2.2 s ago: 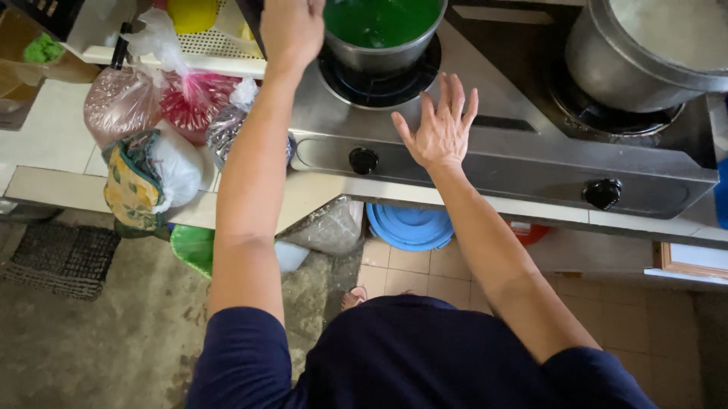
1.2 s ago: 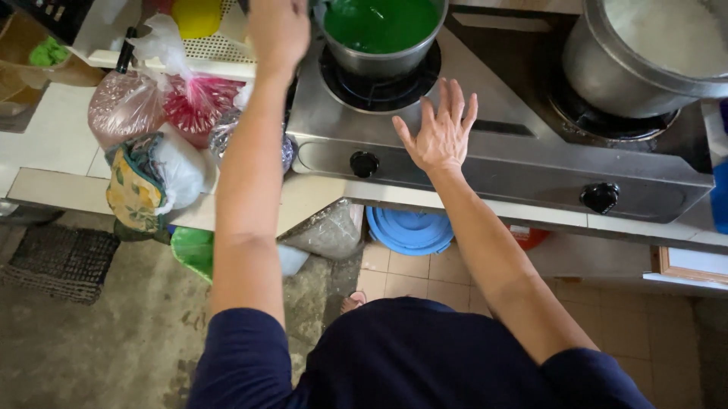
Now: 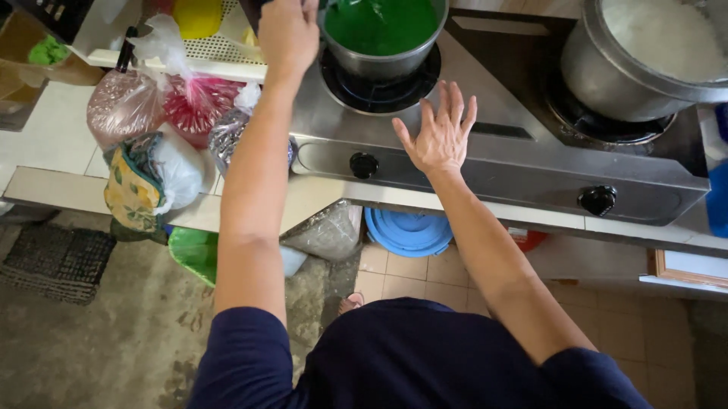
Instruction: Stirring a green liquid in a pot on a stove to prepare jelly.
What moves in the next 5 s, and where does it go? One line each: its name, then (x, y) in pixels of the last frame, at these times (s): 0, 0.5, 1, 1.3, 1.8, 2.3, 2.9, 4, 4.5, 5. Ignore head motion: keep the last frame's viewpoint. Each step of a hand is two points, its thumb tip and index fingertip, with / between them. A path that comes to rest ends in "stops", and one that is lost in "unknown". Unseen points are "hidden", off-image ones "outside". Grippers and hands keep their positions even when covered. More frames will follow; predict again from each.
metal ladle: (330, 3) (362, 41) (317, 5) (346, 8) (342, 40) (326, 3) (348, 40) (364, 41) (320, 10) (374, 31)
left hand: (310, 7)/(305, 7) (331, 33)/(323, 42) (295, 3)/(289, 8) (329, 13)/(327, 15) (309, 21)/(301, 29) outside/(301, 1) (316, 17)/(309, 20) (329, 24)/(320, 21) (296, 6)/(289, 11) (354, 33)/(340, 54)

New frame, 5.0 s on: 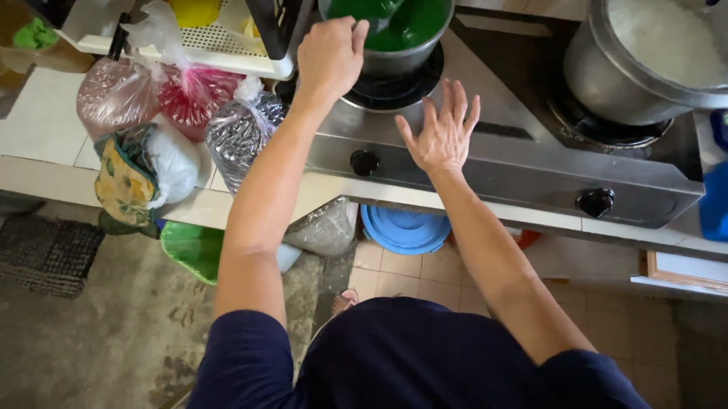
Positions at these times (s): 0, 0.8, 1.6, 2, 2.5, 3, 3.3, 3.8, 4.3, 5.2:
metal ladle: (381, 25) (329, 4) (350, 32) (332, 2) (385, 33) (333, 3) (341, 13) (354, 31) outside outside
left hand: (361, 26)/(346, 47) outside/(305, 11) (320, 15)/(307, 25) outside/(311, 3) (353, 25)/(341, 40) outside (340, 9)/(337, 9) (322, 4)/(304, 4) outside unknown

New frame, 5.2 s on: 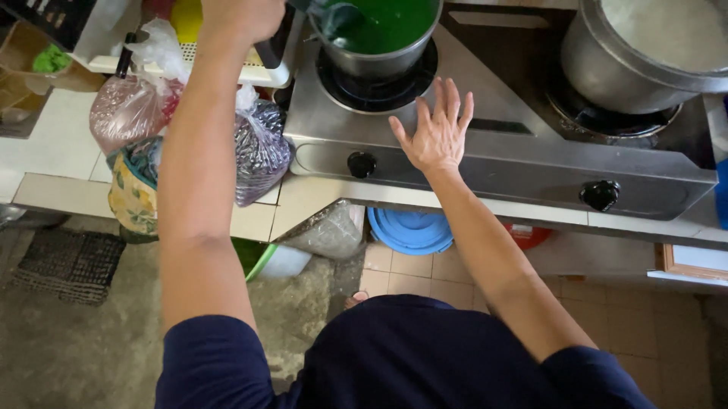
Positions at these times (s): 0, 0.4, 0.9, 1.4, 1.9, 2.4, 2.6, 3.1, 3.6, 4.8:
metal ladle: (317, 4) (315, 3) (356, 39) (314, 5) (363, 38) (325, 15) (311, 8) (369, 34) (320, 20) (320, 23)

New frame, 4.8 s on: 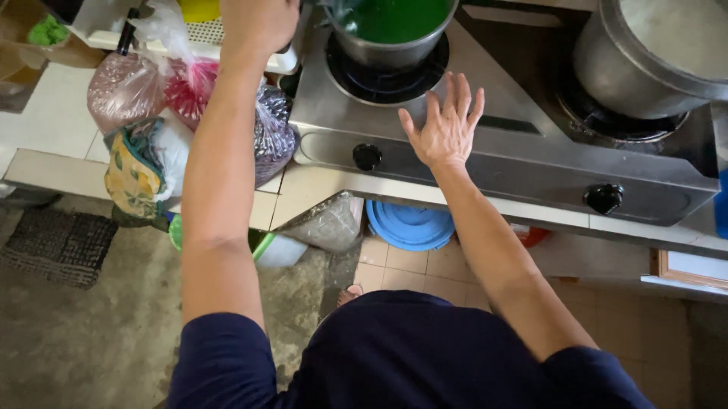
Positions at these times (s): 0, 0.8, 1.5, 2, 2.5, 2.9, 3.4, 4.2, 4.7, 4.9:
metal ladle: (333, 9) (375, 30) outside (375, 27) outside outside (339, 18) (378, 21) (333, 1) outside
left hand: outside (344, 21)/(336, 45) outside (347, 15)/(336, 40) outside outside outside (346, 16)/(339, 39) outside outside

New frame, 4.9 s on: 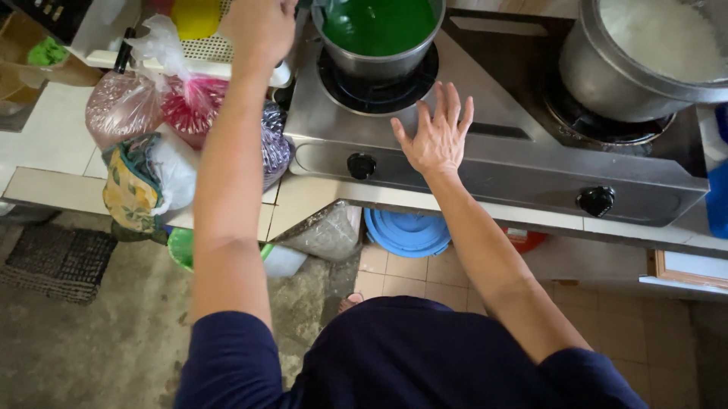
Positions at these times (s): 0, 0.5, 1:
metal ladle: (318, 5) (368, 33) hidden
left hand: outside (337, 25)/(328, 49) unknown

